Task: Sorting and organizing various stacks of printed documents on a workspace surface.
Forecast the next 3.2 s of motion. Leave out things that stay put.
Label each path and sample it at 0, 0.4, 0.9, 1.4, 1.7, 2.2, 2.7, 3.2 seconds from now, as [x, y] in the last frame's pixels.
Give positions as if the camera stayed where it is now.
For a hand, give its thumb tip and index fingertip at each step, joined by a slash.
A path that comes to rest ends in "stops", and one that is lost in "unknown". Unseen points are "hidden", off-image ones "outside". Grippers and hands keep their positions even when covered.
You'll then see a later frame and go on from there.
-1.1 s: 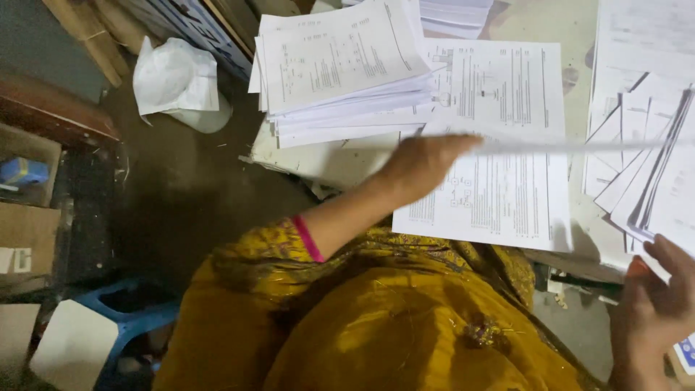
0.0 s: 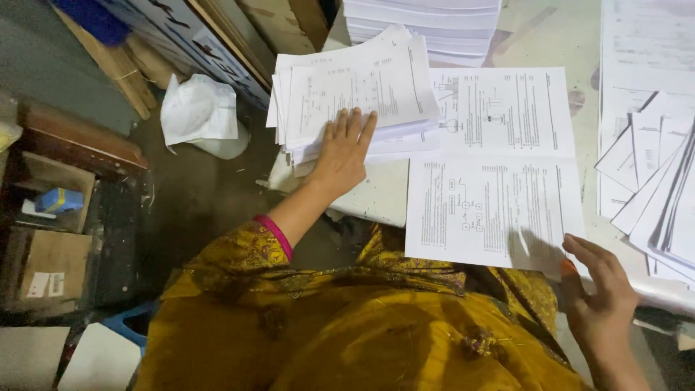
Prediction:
stack of folded printed papers: [356, 96] [350, 92] [330, 53] [337, 77] [346, 115] stops
left hand: [354, 156]/[372, 115] [332, 119]/[346, 114] [304, 57]/[313, 58] [304, 92]/[328, 78] [342, 139]/[349, 137] [408, 217]/[433, 206] [396, 244]/[435, 203] [399, 241]/[433, 207]
right hand: [567, 268]/[570, 243] [518, 303]/[525, 252] [506, 278]/[506, 247] [516, 261]/[507, 246] [515, 266]/[507, 251] [520, 292]/[515, 275] [583, 248]/[569, 239] [579, 255]/[567, 241]

